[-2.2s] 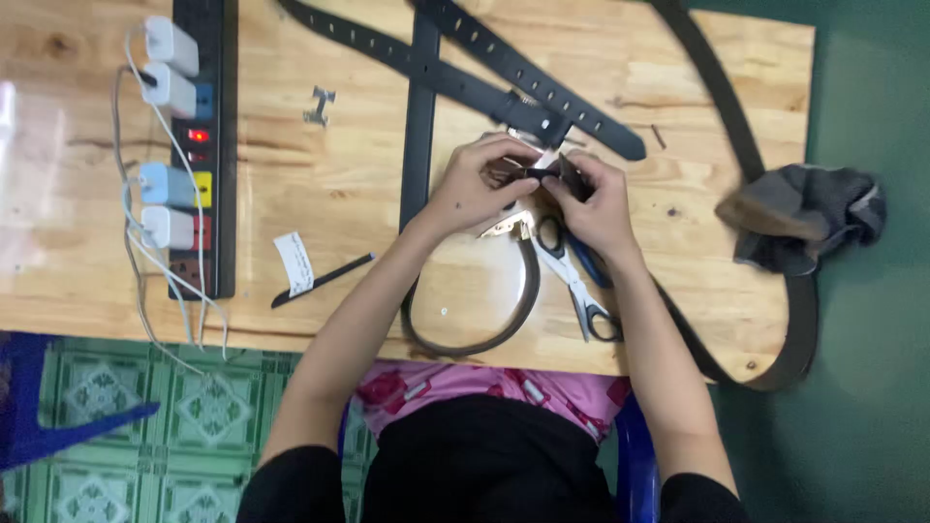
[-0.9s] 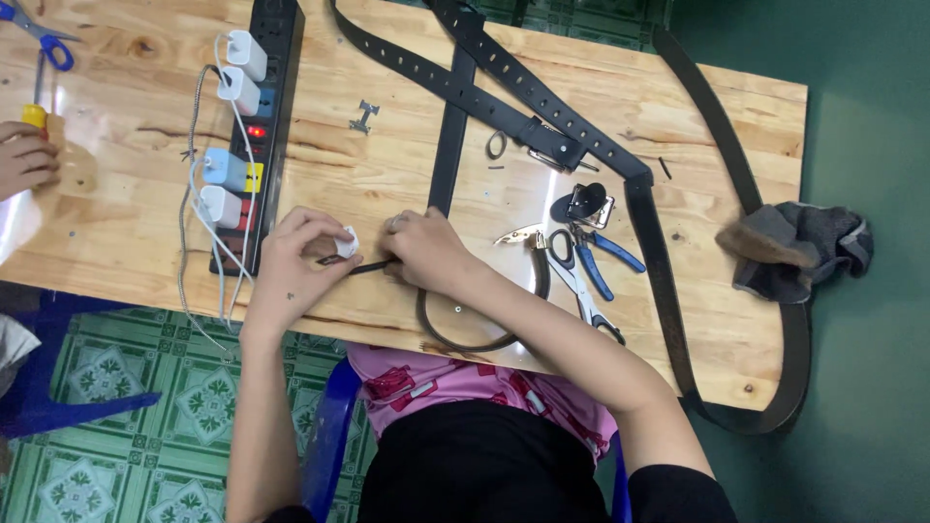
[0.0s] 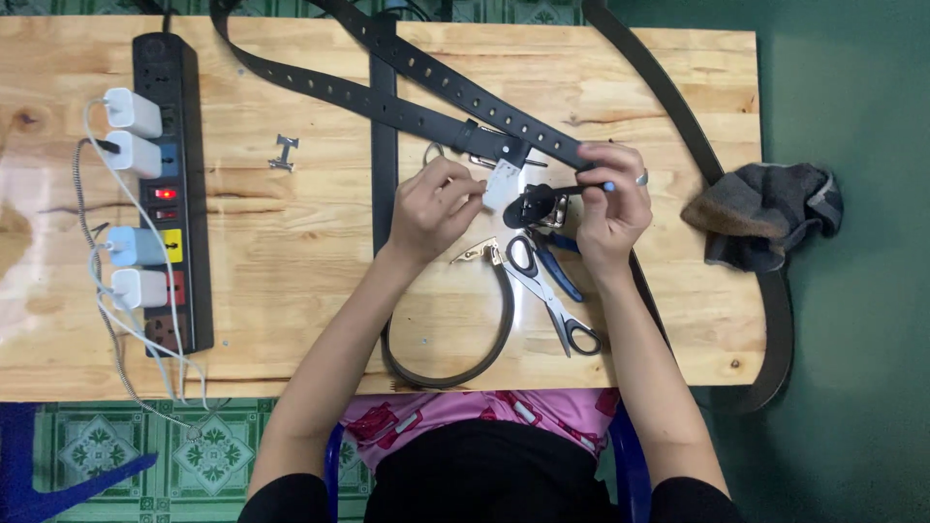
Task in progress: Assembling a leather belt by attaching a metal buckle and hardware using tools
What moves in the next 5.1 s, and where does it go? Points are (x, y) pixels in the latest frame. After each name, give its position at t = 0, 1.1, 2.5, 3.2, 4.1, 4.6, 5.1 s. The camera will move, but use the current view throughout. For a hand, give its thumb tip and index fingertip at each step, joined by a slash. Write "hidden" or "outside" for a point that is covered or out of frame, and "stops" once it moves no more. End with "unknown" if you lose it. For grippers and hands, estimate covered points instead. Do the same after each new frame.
black pen: (575, 189) (594, 201) (553, 210) (548, 211) (549, 202) (540, 203) (544, 196)
small white paper slip: (501, 183) (499, 181) (501, 192) (508, 197) (490, 208) stops
left hand: (484, 181)/(482, 191) (499, 212)/(485, 186) (489, 218)/(459, 198) (511, 220)/(478, 211) (489, 213)/(489, 200) (480, 215)/(488, 201) (480, 217)/(485, 202)
right hand: (587, 186)/(576, 178) (594, 202)/(574, 175) (533, 197)/(530, 209) (546, 192)/(534, 196) (504, 183)/(509, 196) (493, 199)/(508, 206) (495, 195)/(509, 204)

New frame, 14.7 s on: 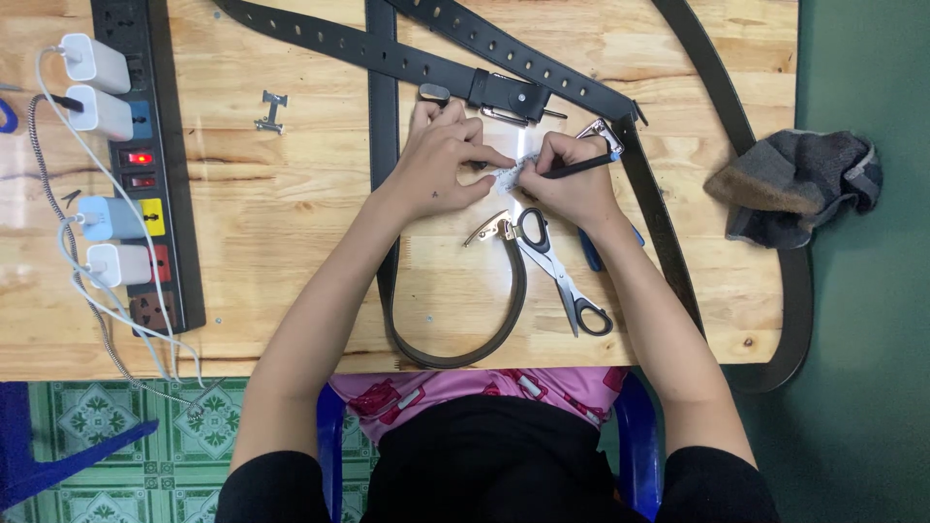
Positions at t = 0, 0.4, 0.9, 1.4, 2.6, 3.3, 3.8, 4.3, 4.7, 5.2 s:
right hand: (527, 161)/(539, 174) (505, 174)/(526, 178) (511, 169)/(528, 177) stops

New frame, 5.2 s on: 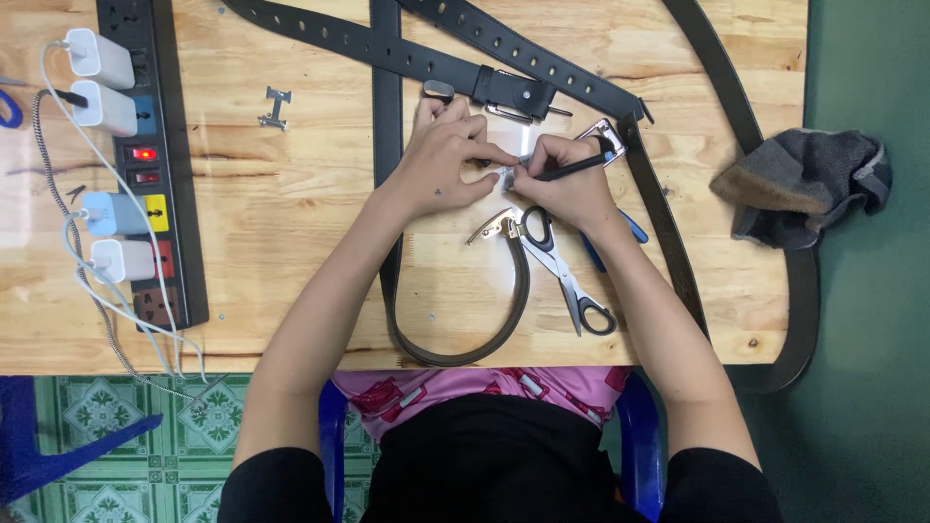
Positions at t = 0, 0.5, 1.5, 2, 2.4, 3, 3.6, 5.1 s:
black pen: (568, 170) (568, 169) (619, 148) (575, 146) (574, 159) (491, 129) hidden (490, 185)
small white paper slip: (507, 176) (507, 176) (507, 176) (507, 176) (515, 174) (528, 172) (521, 164) hidden
left hand: (497, 181)/(509, 164) (496, 181)/(508, 164) (503, 131)/(510, 124) (537, 151)/(541, 136) (553, 172)/(556, 159) (494, 131)/(484, 127) (537, 191)/(545, 139) (330, 284)/(335, 277)
right hand: (516, 167)/(533, 177) (518, 168)/(533, 176) (580, 144)/(587, 127) (569, 138)/(554, 135) (613, 130)/(565, 115) (563, 163)/(570, 138) (557, 157)/(560, 137) (903, 467)/(906, 437)

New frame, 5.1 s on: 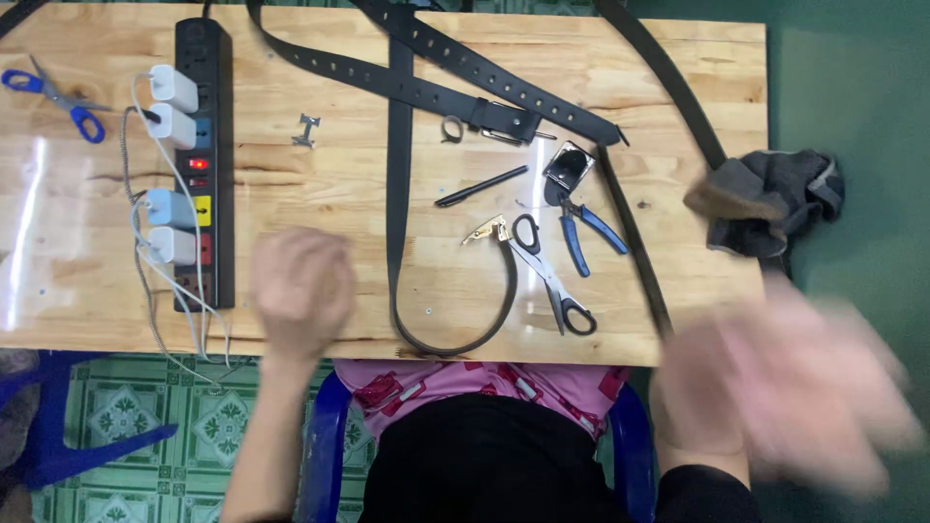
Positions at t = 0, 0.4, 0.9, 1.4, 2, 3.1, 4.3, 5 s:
black pen: (481, 186) (481, 186) (481, 186) (481, 186) (505, 180) (514, 187) (535, 185) (537, 182)
left hand: (343, 247)/(347, 241) (365, 304)/(372, 293) (364, 311)/(363, 294) (363, 295)/(371, 288) (487, 194)/(485, 182) (500, 192)/(511, 176) (507, 186)/(515, 177) (507, 179)/(513, 164)
right hand: (846, 414)/(840, 381) (822, 514)/(818, 516) (826, 498)/(816, 513) (826, 463)/(789, 443) (542, 193)/(521, 167) (531, 192)/(531, 185) (536, 181)/(535, 172) (530, 186)/(527, 171)

